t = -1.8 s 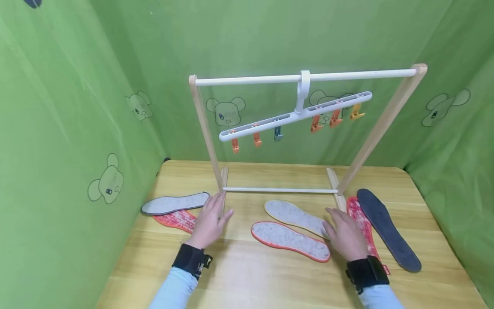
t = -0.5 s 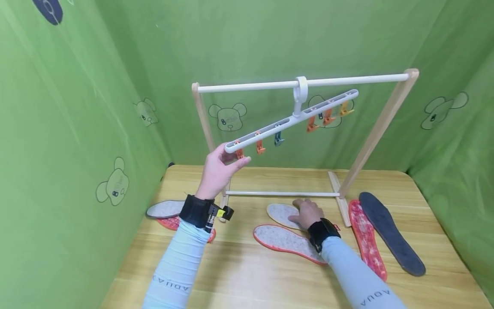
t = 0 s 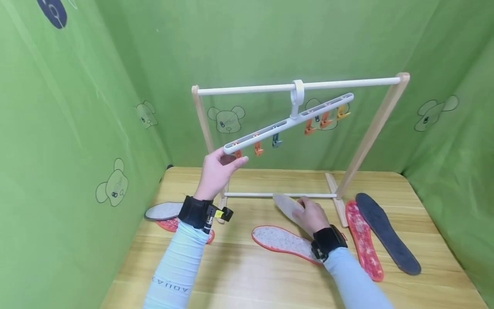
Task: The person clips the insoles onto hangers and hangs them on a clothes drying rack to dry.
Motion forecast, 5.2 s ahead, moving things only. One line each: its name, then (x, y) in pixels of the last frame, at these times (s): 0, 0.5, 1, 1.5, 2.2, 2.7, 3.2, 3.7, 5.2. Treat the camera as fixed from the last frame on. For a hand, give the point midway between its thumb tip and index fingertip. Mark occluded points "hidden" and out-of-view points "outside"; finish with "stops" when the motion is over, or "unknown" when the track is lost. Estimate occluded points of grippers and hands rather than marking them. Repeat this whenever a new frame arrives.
gray insole with yellow edge: (297, 214) (290, 208) (272, 201) (263, 199) (257, 199) (254, 196) (253, 195) (252, 195) (244, 181)
right hand: (306, 205) (302, 192) (287, 190) (277, 188) (271, 188) (269, 185) (268, 184) (266, 184) (283, 196)

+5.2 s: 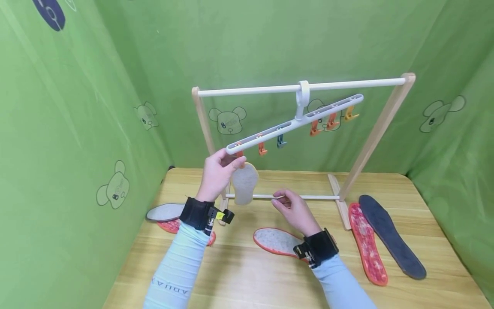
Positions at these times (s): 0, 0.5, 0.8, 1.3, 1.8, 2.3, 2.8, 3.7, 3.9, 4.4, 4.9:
gray insole with yellow edge: (245, 184) (248, 186) (252, 189) (257, 194) (250, 191) stops
gray insole with orange-red edge: (289, 245) (289, 245) (289, 245) (289, 245) (289, 245) (289, 245) (287, 259) (288, 252) (291, 255) (304, 256) (310, 250)
left hand: (256, 156) (257, 154) (258, 155) (254, 156) (241, 175) (242, 202) (246, 218) (256, 227) (259, 226) (262, 218) (275, 195)
right hand: (285, 198) (299, 213) (305, 218) (309, 222) (311, 226) (309, 228) (296, 232) (294, 236) (297, 236) (313, 230) (321, 222)

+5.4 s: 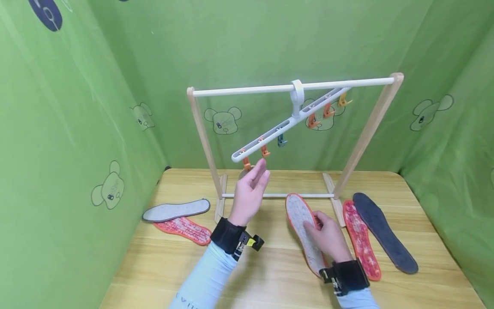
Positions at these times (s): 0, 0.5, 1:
left hand: (277, 166) (271, 157) (274, 140)

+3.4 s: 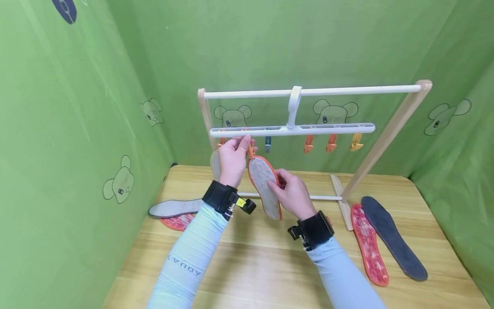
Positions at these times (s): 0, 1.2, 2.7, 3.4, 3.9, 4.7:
gray insole with orange-red edge: (266, 187) (260, 183) (266, 178) (269, 174) stops
left hand: (263, 135) (264, 136) (267, 144) (266, 150) (260, 182) (270, 242)
right hand: (280, 178) (275, 176) (283, 174) (313, 177) (354, 205) (398, 218)

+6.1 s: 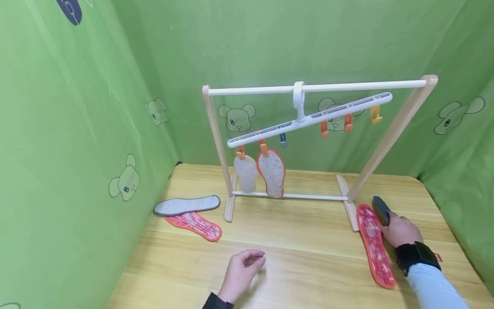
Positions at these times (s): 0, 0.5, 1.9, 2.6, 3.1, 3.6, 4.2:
navy and gray insole: (391, 227) (405, 224) (346, 244) (333, 235) (333, 229) (318, 214) (305, 198)
left hand: (277, 255) (275, 251) (287, 175) (296, 145) (297, 137) stops
right hand: (396, 221) (413, 220) (357, 230) (343, 222) (344, 219) (330, 207) (319, 186)

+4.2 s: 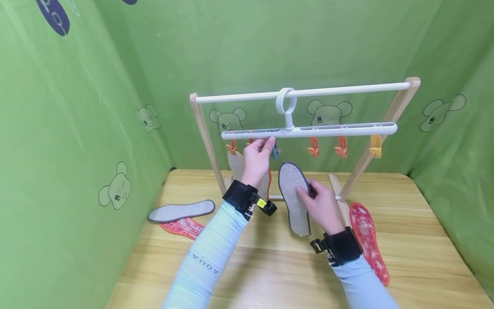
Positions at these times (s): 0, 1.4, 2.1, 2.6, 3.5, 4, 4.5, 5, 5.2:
navy and gray insole: (295, 198) (286, 190) (282, 188) (283, 182) (285, 174) stops
left hand: (287, 138) (289, 139) (288, 140) (287, 139) (285, 144) (278, 172) (264, 225) (255, 243) (259, 249)
right hand: (310, 186) (301, 178) (298, 177) (300, 177) (321, 195) (336, 218) (348, 236) (366, 244) (371, 245)

